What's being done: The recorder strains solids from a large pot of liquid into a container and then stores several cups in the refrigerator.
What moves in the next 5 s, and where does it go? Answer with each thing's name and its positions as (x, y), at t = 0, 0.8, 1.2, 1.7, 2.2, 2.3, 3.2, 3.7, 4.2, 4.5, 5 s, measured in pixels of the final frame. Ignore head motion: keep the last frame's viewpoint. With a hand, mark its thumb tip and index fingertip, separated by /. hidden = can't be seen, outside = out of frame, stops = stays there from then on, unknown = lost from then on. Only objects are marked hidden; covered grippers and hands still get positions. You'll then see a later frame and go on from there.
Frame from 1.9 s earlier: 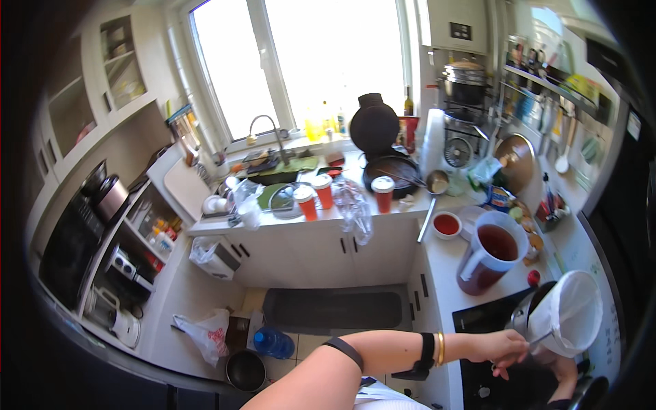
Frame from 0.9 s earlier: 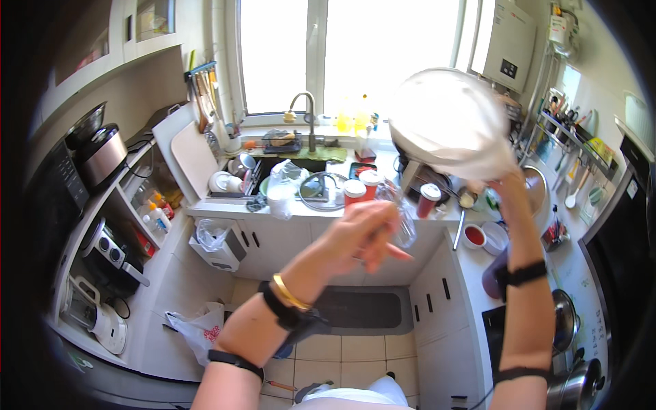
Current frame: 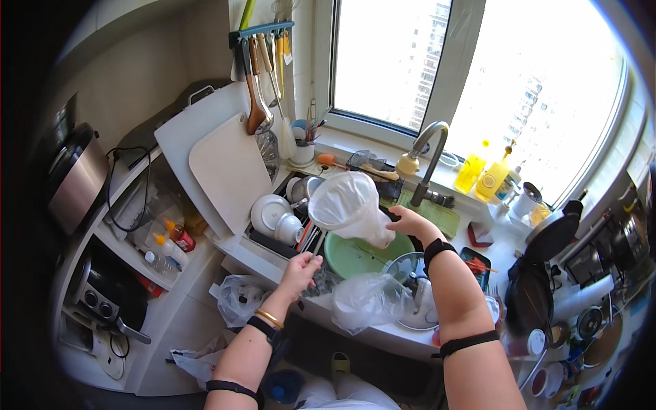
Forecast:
white cloth strainer with metal handle: (346, 205) (341, 231) (339, 236) (338, 238) (343, 235) (346, 235) (356, 244) stops
left hand: (321, 256)/(318, 268) (322, 272)/(318, 283) (320, 284)/(314, 295) (328, 277)/(325, 286) (312, 290)/(303, 278) (310, 286)/(301, 276) (389, 379)/(384, 371) (427, 371)/(427, 362) (421, 378)/(426, 362) (411, 384)/(418, 370) (426, 399)/(435, 385)
right hand: (386, 223)/(387, 211) (389, 239)/(390, 237) (390, 253)/(387, 252) (383, 251)/(380, 252) (383, 236)/(384, 236) (393, 242)/(392, 238) (529, 365)/(531, 360) (507, 362)/(501, 363) (462, 384)/(471, 372) (466, 405)/(470, 398) outside

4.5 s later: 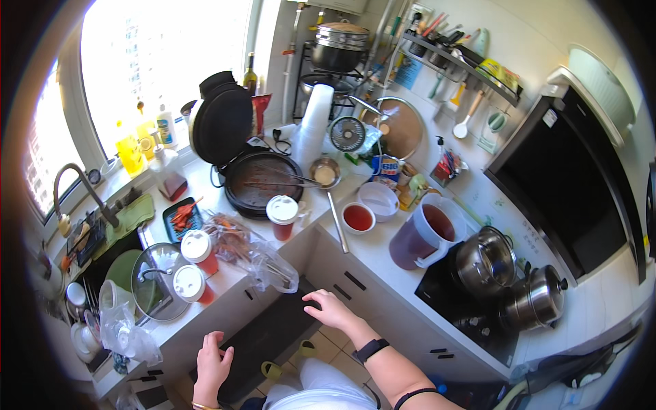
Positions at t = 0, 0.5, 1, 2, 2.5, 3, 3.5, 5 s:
left hand: (231, 351)/(220, 337) (257, 347)/(246, 332) (286, 342)/(273, 326) (282, 370)/(259, 357) (271, 382)/(250, 372) (270, 374)/(249, 362) (294, 394)/(270, 386) unknown
right hand: (306, 310)/(305, 300) (361, 304)/(361, 297) (386, 295)/(384, 291) (305, 221)/(301, 211) (305, 218)/(308, 217) (322, 225)/(319, 221) (328, 282)/(328, 287) outside

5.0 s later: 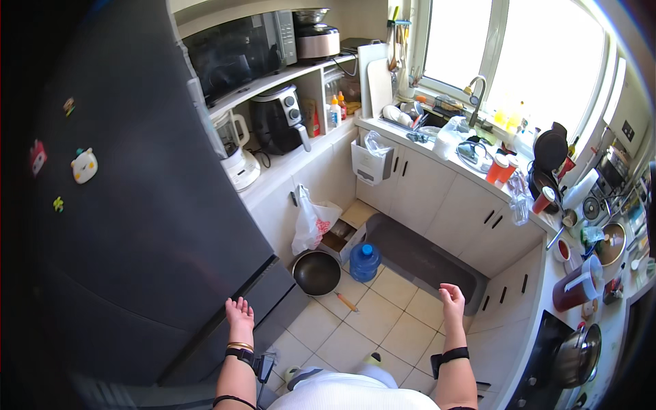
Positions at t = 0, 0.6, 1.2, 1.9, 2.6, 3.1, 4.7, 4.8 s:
dark gray right refrigerator door: (123, 195) (123, 195) (123, 195) (217, 195) (289, 143) (290, 143) (305, 179) (305, 179)
dark gray left refrigerator door: hidden (110, 289) (116, 269) (78, 253) (79, 306) (78, 355) stops
left hand: (228, 298)/(233, 300) (221, 322)/(224, 316) (227, 321)/(228, 309) (218, 330)/(216, 324) (220, 342)/(219, 337) (261, 356)/(256, 346) (469, 309)/(465, 295) (476, 302)/(471, 287)
right hand: (442, 289)/(441, 286) (335, 326)/(336, 323) (350, 348)/(352, 345) (326, 337)/(323, 333) (383, 298)/(371, 301) (389, 284)/(375, 287) (513, 272)/(510, 272) (518, 269)/(516, 269)

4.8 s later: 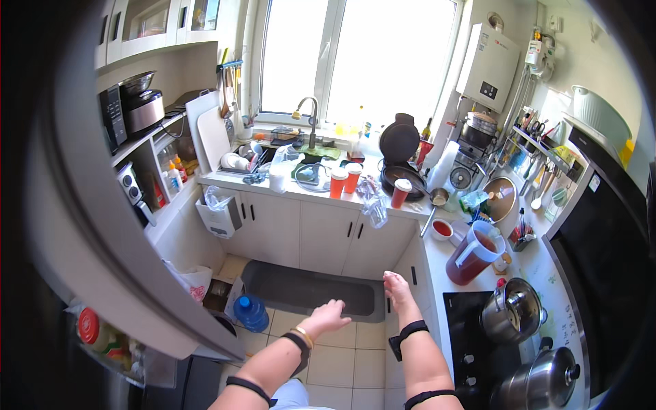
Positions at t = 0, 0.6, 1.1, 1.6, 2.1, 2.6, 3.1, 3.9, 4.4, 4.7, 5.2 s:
white-lidded cup of red drink: (337, 183) (337, 183) (337, 185) (339, 184) (329, 182) (309, 254) (318, 331) outside hidden hidden hidden
white-lidded cup of red drink: (352, 178) (352, 178) (352, 178) (352, 176) (357, 156) (328, 192) (331, 258) (240, 402) (104, 379) (64, 339) hidden
left hand: (350, 322)/(341, 308) (344, 206)/(321, 187) (344, 194)/(331, 167) (344, 190)/(335, 166) (336, 190)/(323, 162) (319, 263)/(300, 228) (325, 344)/(316, 302) outside unknown
right hand: (386, 273)/(385, 273) (370, 203)/(380, 197) (346, 189)/(360, 171) (346, 184)/(358, 169) (351, 166)/(363, 150) (323, 201)/(334, 179) (326, 267)/(341, 236) outside/(240, 379) (110, 395)/(92, 352) unknown

